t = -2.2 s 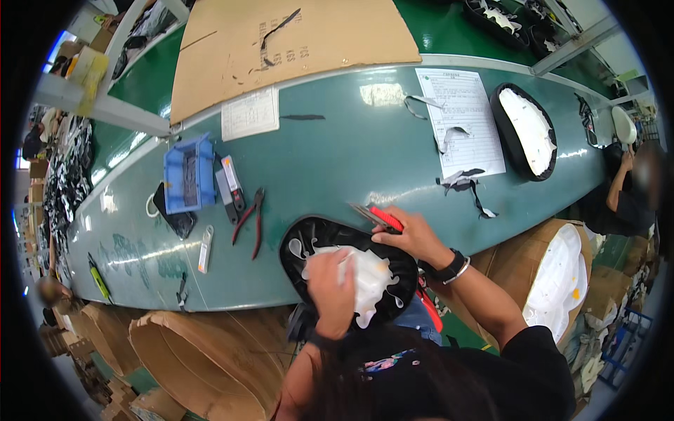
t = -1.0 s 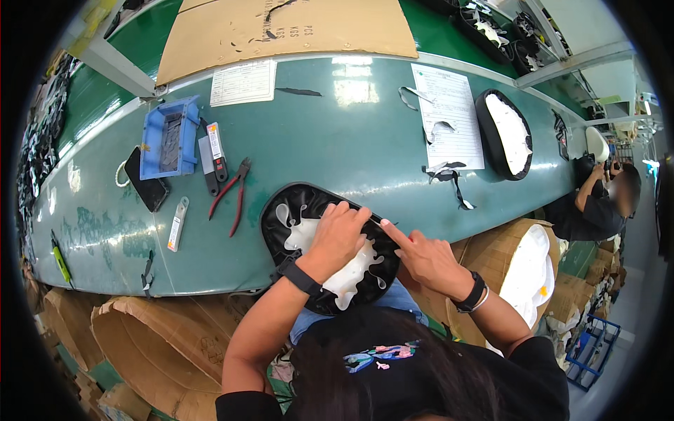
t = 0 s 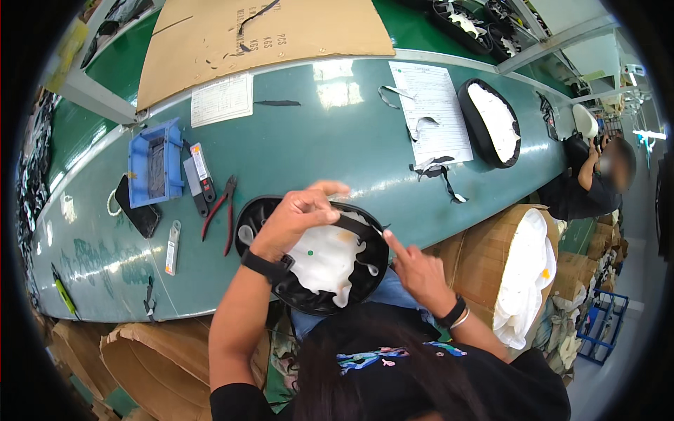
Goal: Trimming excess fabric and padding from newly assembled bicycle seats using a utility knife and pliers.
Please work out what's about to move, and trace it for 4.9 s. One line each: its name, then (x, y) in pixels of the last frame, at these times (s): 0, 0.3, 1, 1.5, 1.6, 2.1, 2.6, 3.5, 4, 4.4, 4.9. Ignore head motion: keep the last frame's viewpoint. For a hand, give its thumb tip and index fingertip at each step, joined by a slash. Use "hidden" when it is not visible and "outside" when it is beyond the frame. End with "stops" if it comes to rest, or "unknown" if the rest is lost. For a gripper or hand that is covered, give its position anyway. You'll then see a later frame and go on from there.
red utility knife: (392, 240) (380, 215) (393, 247) (372, 300) (392, 288) (363, 189) (379, 223) (387, 246) (380, 309) (395, 231) (378, 244)
wide black bicycle seat with white base: (314, 253) (311, 252) (310, 252) (324, 245) (323, 244) (344, 270) (329, 270) (320, 263) (314, 247) (308, 269) (302, 283)
wide black and white fabric strip: hidden hidden hidden (327, 212) (331, 218) (318, 246) hidden hidden (300, 225) (270, 247) (260, 274)
left hand: (335, 215)/(327, 222) (350, 223)/(346, 218) (375, 241)/(366, 236) (319, 176)/(309, 187) (329, 199)/(315, 194) (309, 248)/(303, 236) (349, 240)/(333, 240) (359, 228)/(350, 223) (257, 173)/(252, 182) (246, 246)/(239, 247) (342, 264)/(330, 265)
right hand: (398, 261)/(387, 233) (401, 231)/(377, 210) (395, 267)/(394, 234) (367, 318)/(385, 287) (382, 298)/(403, 276) (359, 224)/(365, 174) (388, 242)/(364, 213) (386, 272)/(387, 232) (380, 328)/(387, 293) (377, 255)/(400, 217) (382, 264)/(376, 228)

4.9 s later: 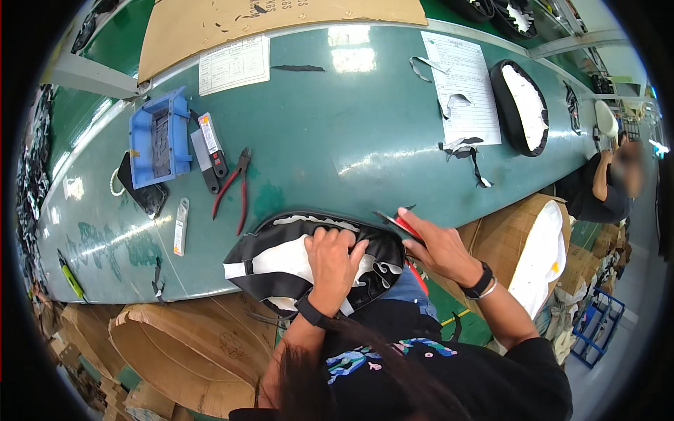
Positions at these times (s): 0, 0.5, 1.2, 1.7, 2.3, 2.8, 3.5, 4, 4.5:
red utility knife: (403, 226) (418, 244) (392, 221) (403, 215) (405, 200) (417, 233) (429, 217) (368, 142) outside
wide black bicycle seat with white base: (321, 263) (322, 264) (308, 255) (322, 248) (360, 243) (361, 226) (355, 234) (216, 297) hidden
wide black and white fabric strip: (276, 253) (283, 256) (279, 239) (326, 220) (359, 214) (319, 229) (294, 294) hidden hidden
left hand: (364, 244)/(352, 245) (349, 263)/(325, 273) (373, 223)/(358, 227) (318, 196)/(298, 212) (348, 213)/(332, 221) (289, 248)/(274, 244) (252, 337)/(239, 332) (222, 319)/(220, 306) (218, 239)/(218, 232)
right hand: (406, 247)/(403, 209) (423, 256)/(398, 238) (399, 241)/(388, 208) (410, 237)/(399, 206) (418, 217)/(383, 195) (424, 256)/(411, 220) (411, 234)/(423, 212) (360, 164)/(362, 134) outside

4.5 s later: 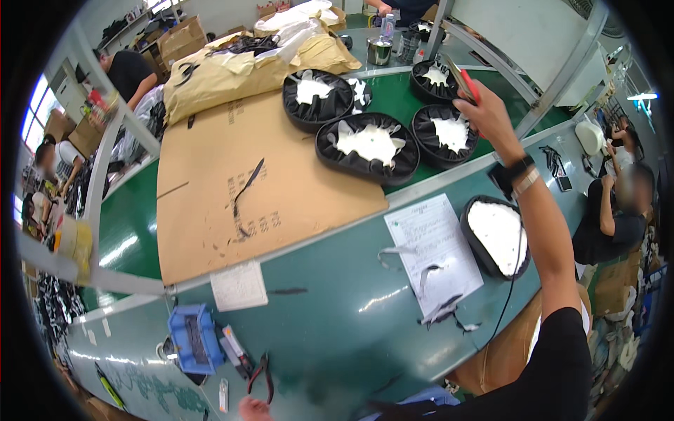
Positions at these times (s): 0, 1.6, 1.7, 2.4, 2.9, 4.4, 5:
red utility knife: (465, 84) (397, 388) (398, 393) (395, 378) (398, 376) (411, 376) (391, 408)
narrow black bicycle saddle: (359, 95) (361, 343) (356, 351) (343, 390) (342, 387) (356, 387) (364, 389)
left hand: (254, 404)/(254, 398) (335, 348)/(335, 338) (333, 356)/(330, 346) (368, 388)/(355, 364) (370, 388)/(355, 366) (379, 381)/(380, 377) (371, 386)/(372, 380)
right hand: (456, 107)/(463, 101) (403, 373)/(390, 371) (404, 377)/(393, 372) (405, 385)/(394, 373) (403, 384)/(387, 376) (404, 388)/(414, 367) (386, 420)/(399, 400)

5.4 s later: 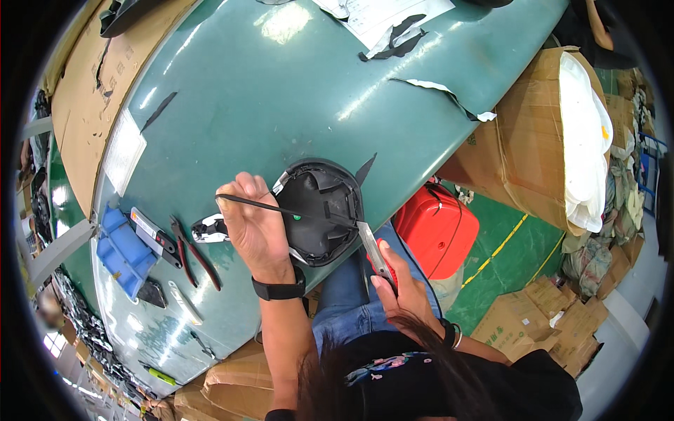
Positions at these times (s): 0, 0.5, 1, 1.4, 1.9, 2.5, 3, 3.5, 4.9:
red utility knife: (378, 259) (384, 225) (380, 232) (395, 258) (378, 164) (327, 229) (452, 118) outside (353, 145)
wide black bicycle seat with white base: (128, 13) (128, 13) (128, 13) (128, 13) (128, 13) (128, 13) (128, 13) (128, 13) (277, 275)
narrow black bicycle saddle: (297, 216) (294, 219) (307, 238) (328, 252) (337, 250) (301, 238) (191, 197) (53, 208) (53, 208)
red-handled pliers: (191, 250) (191, 250) (191, 250) (191, 250) (191, 250) (191, 250) (191, 250) (191, 250) (305, 348)
thin black and white fabric strip: (274, 207) (343, 159) (343, 159) (343, 159) (359, 162) (318, 276) hidden hidden hidden
left hand: (217, 202)/(234, 195) (283, 198)/(271, 173) (302, 232)/(294, 222) (322, 248)/(306, 246) (332, 253)/(316, 255) (316, 234)/(295, 228) (157, 195)/(175, 176) (95, 129)/(105, 121) (295, 352)/(303, 350)
right hand: (376, 279)/(387, 240) (396, 248)/(384, 212) (385, 255)/(383, 214) (396, 283)/(399, 242) (367, 202)/(380, 163) (320, 268)/(299, 225) (456, 144)/(464, 118) outside (360, 167)/(353, 138)

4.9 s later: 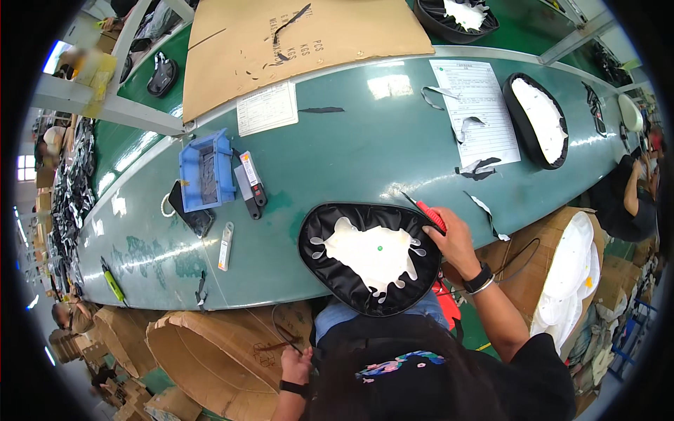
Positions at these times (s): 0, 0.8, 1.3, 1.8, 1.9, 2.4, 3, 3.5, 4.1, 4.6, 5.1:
red utility knife: (429, 215) (433, 214) (441, 216) (448, 234) (444, 227) (447, 244) (424, 282) (451, 224) (435, 200) (457, 235) (459, 289)
wide black bicycle seat with white base: (370, 257) (372, 257) (373, 255) (376, 248) (374, 245) (366, 240) (366, 228) (370, 230) (395, 257) (399, 252) (388, 256)
wide black and white fabric strip: hidden hidden hidden hidden hidden hidden (404, 226) (369, 209) (378, 226) (387, 242) (302, 283)
left hand: (282, 336)/(288, 339) (389, 229)/(389, 223) (388, 234)/(386, 231) (407, 233)/(389, 237) (427, 235)/(408, 231) (429, 226)/(416, 219) (393, 192)/(399, 207) (339, 197)/(328, 190) (409, 232)/(398, 232) (371, 249)/(343, 252) (210, 232)/(208, 234)
right hand: (426, 229)/(431, 211) (439, 224)/(425, 205) (455, 226)/(427, 213) (454, 253)/(442, 225) (453, 247)/(443, 219) (449, 261)/(452, 234) (416, 302)/(433, 277) (429, 238)/(454, 212) (446, 216)/(429, 191) (462, 256)/(444, 228) (450, 309)/(455, 284)

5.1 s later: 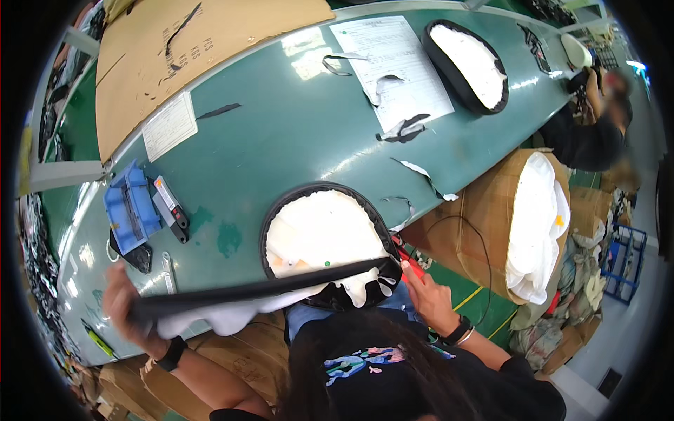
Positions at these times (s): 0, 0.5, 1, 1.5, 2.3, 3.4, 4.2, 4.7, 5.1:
red utility knife: (411, 264) (405, 252) (384, 205) (382, 235) (363, 190) (378, 29) (373, 203) (363, 239) (321, 234)
wide black bicycle seat with white base: (329, 245) (328, 240) (304, 227) (292, 223) (301, 234) (190, 369) hidden hidden hidden
wide black bicycle seat with white base: outside outside outside outside outside outside (304, 198) (303, 259) (309, 248)
wide black and white fabric strip: (242, 300) (252, 277) (287, 247) (332, 209) (293, 195) hidden hidden hidden hidden
left hand: (141, 278)/(141, 279) (381, 257)/(375, 251) (357, 196)/(348, 196) (332, 190)/(319, 196) (276, 177)/(262, 191) (212, 388)/(209, 368) (238, 236)/(243, 222) (288, 255)/(278, 253) (304, 236)/(302, 242)
right hand: (408, 286)/(404, 261) (405, 277)/(403, 251) (393, 228)/(381, 199) (383, 259)/(386, 220) (378, 215)/(355, 181) (354, 31)/(363, 20) (367, 211)/(370, 202) (354, 258)/(356, 234) (345, 253)/(327, 227)

